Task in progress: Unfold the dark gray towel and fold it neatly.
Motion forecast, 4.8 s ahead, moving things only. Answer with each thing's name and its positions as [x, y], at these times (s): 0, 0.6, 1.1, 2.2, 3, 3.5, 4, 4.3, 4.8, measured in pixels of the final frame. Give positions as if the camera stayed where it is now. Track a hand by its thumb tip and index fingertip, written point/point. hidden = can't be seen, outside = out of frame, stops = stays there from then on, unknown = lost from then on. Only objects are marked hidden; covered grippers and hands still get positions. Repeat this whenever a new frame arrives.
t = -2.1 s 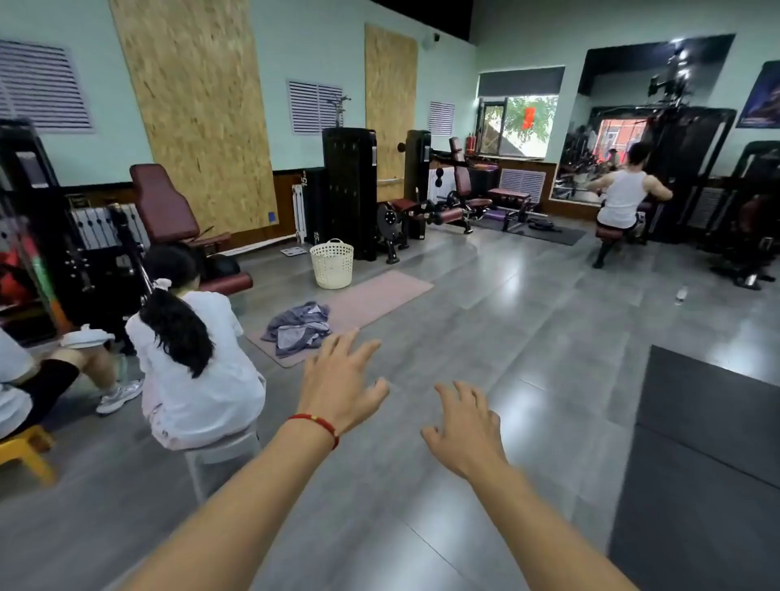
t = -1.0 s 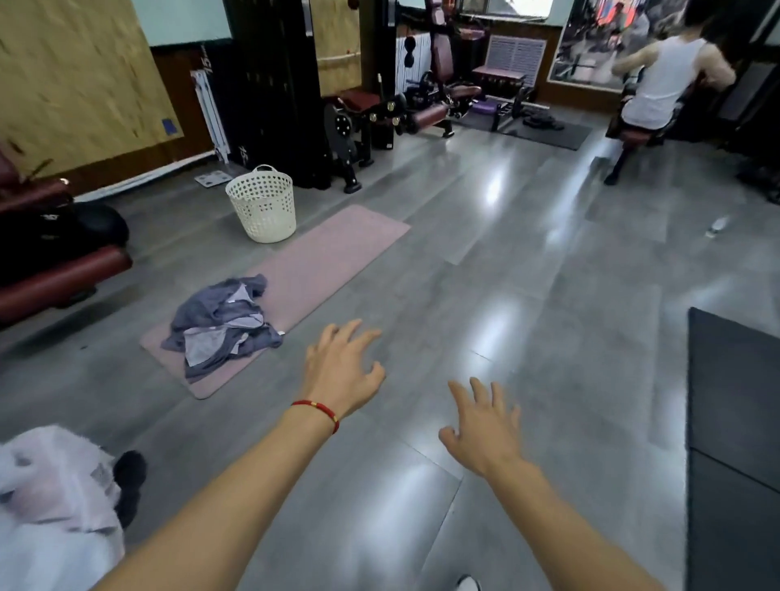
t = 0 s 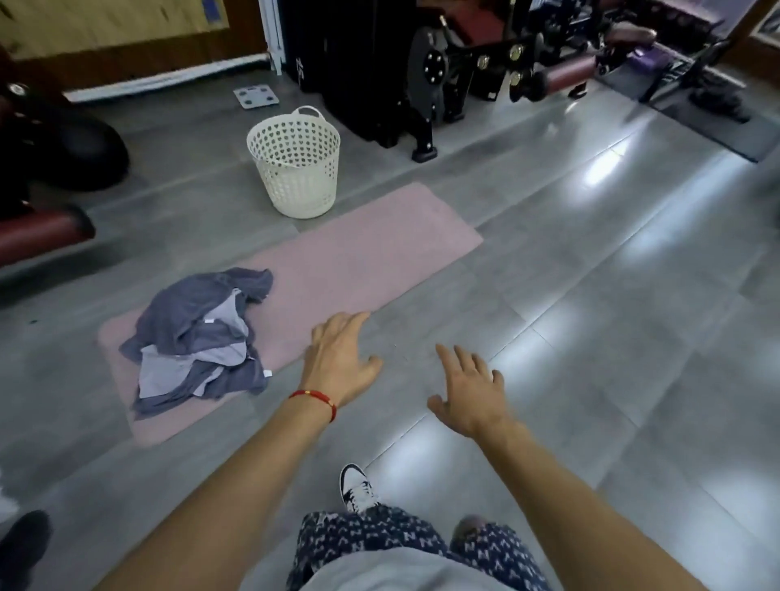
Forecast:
dark gray towel with white logo: [195, 307] [195, 307] [195, 307] [230, 292] [333, 258] [370, 271] [367, 266] [373, 264] [378, 260]
left hand: [373, 359]/[365, 316] [336, 228]/[319, 215] [310, 230]/[287, 215] [279, 257]/[276, 261] [382, 241]/[379, 237] [375, 221]/[369, 220] [367, 234]/[369, 234] [377, 227]/[381, 222] [380, 213]/[381, 210]
right hand: [431, 394]/[443, 343] [380, 251]/[379, 236] [359, 230]/[354, 222] [292, 273]/[291, 283] [389, 220]/[381, 215] [417, 243]/[424, 248] [428, 246]/[426, 244] [432, 249]/[435, 248] [436, 250]/[439, 249]

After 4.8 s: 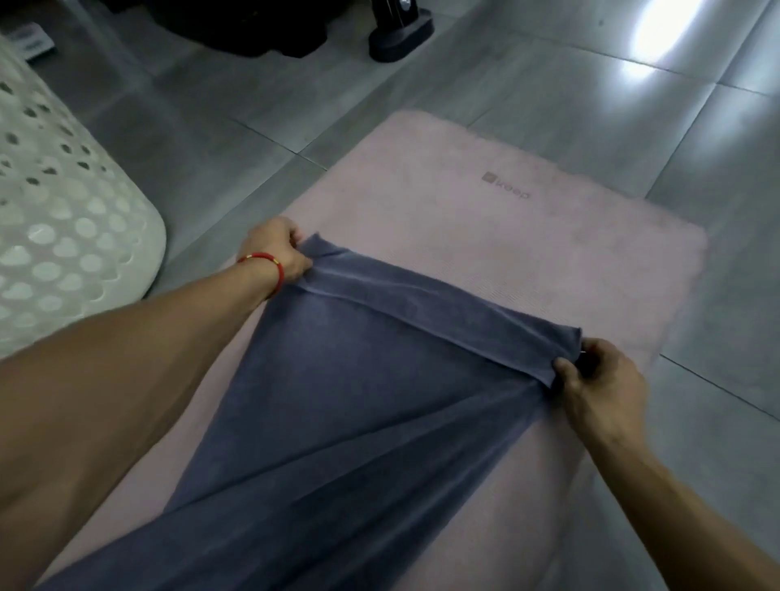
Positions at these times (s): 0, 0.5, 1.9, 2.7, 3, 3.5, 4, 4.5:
dark gray towel with white logo: [347, 439] [418, 327] [249, 529] [200, 577] [210, 590] outside [265, 545] [259, 538]
left hand: [303, 266]/[301, 257] [421, 139]/[430, 100] outside outside outside outside outside outside
right hand: [563, 362]/[570, 351] [649, 265]/[657, 259] outside outside outside outside outside outside

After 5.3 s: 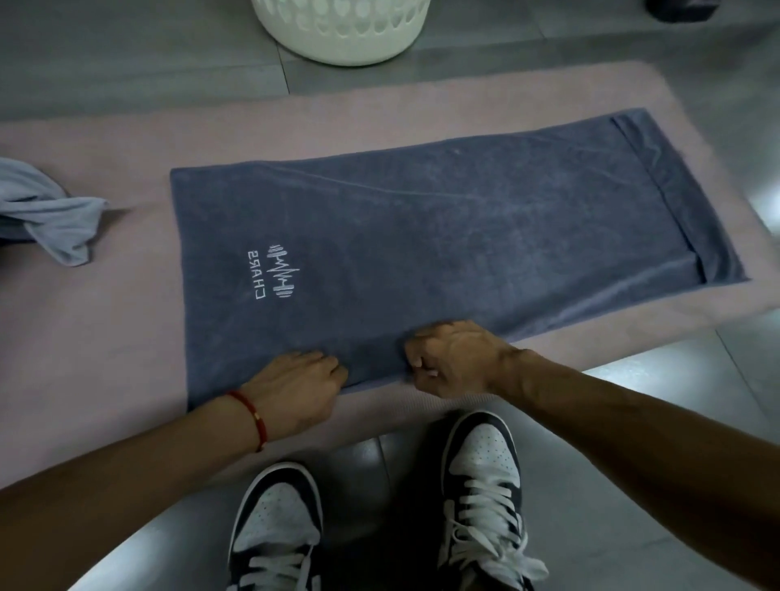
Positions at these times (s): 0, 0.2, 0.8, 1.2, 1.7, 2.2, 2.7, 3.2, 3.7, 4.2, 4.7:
dark gray towel with white logo: [451, 250] [452, 251] [449, 254] [426, 247] [484, 236] [522, 217] [557, 240] [586, 229] [592, 218] [595, 223] [588, 128]
left hand: [325, 399]/[321, 398] [332, 383]/[321, 384] [267, 397]/[278, 380] [222, 370]/[236, 354] [288, 277]/[302, 249] [324, 199]/[324, 190] [539, 88]/[533, 88] [654, 80]/[648, 83] [640, 121]/[655, 111] [648, 96]/[646, 100] outside
right hand: [416, 375]/[422, 361] [453, 364]/[453, 341] [384, 386]/[357, 350] [262, 369]/[253, 324] [395, 299]/[405, 295] [531, 251]/[519, 259] [719, 266]/[698, 284] [748, 275]/[734, 287] [750, 274]/[755, 274] [748, 276]/[746, 272] outside

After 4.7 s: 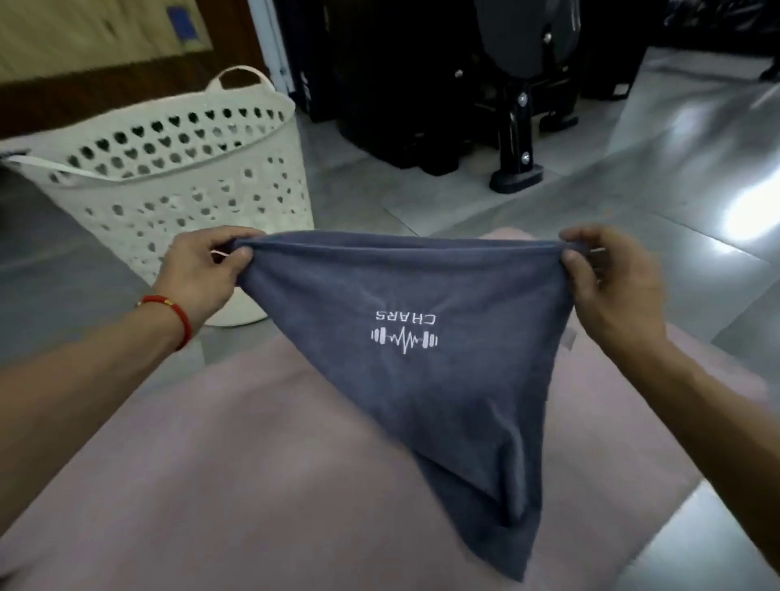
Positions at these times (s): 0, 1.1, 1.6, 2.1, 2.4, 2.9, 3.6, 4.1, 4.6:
dark gray towel with white logo: [433, 359] [216, 332] [153, 336] [293, 451] [298, 455] [299, 535] [315, 547] [311, 524] [320, 520]
left hand: [247, 251]/[268, 238] outside outside outside outside outside [161, 453]/[153, 458] [164, 409]/[165, 413] [174, 409]/[169, 415]
right hand: [570, 253]/[564, 237] [408, 121]/[408, 124] [390, 178]/[383, 182] [452, 472]/[443, 460] [449, 469]/[452, 462] [486, 583]/[488, 563] [374, 353]/[397, 355] [354, 321]/[359, 327] [365, 337]/[372, 345]

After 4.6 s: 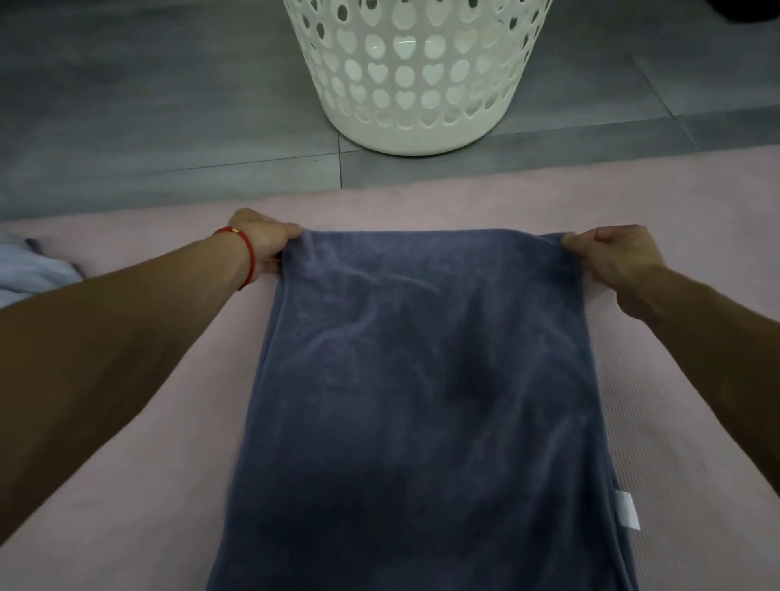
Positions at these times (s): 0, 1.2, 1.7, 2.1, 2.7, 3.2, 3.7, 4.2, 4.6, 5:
dark gray towel with white logo: [427, 414] [427, 413] [426, 410] [424, 342] [408, 463] [411, 476] [420, 448] [420, 450] [422, 456] [358, 489]
left hand: [305, 226]/[297, 231] [341, 258]/[339, 226] [287, 213]/[280, 199] [246, 153]/[248, 142] [209, 542]/[220, 524] outside/[228, 557] [276, 369]/[270, 345] [287, 368]/[282, 332] [400, 481]/[420, 418] [344, 530]/[361, 479]
right hand: [563, 231]/[567, 246] [532, 261]/[543, 228] [580, 219]/[584, 210] [632, 156]/[641, 146] [653, 570]/[638, 547] outside/[635, 587] [572, 410]/[601, 396] [576, 403]/[610, 394] [584, 438]/[602, 442] [434, 443]/[455, 397]

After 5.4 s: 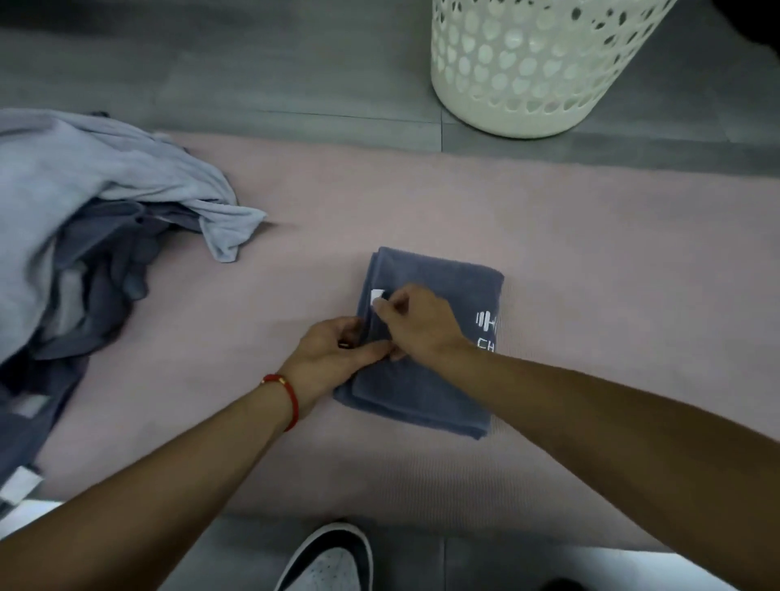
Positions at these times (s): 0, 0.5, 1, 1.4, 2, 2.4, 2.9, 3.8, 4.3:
dark gray towel with white logo: [424, 344] [421, 342] [429, 343] [554, 376] [549, 377] [549, 373] [543, 390] [536, 369] [538, 374]
left hand: [389, 343]/[384, 331] [356, 359]/[357, 341] [374, 363]/[368, 352] [513, 310]/[533, 286] [558, 379]/[561, 331] [481, 417]/[537, 378] [480, 403]/[493, 401] [488, 321]/[463, 314] [484, 334]/[470, 336]
right hand: [380, 298]/[391, 312] [467, 296]/[483, 259] [477, 287]/[488, 285] [622, 426]/[637, 457] [572, 376]/[591, 333] [578, 467]/[575, 406] [606, 473]/[584, 428] [541, 357]/[560, 331] [612, 374]/[639, 363]

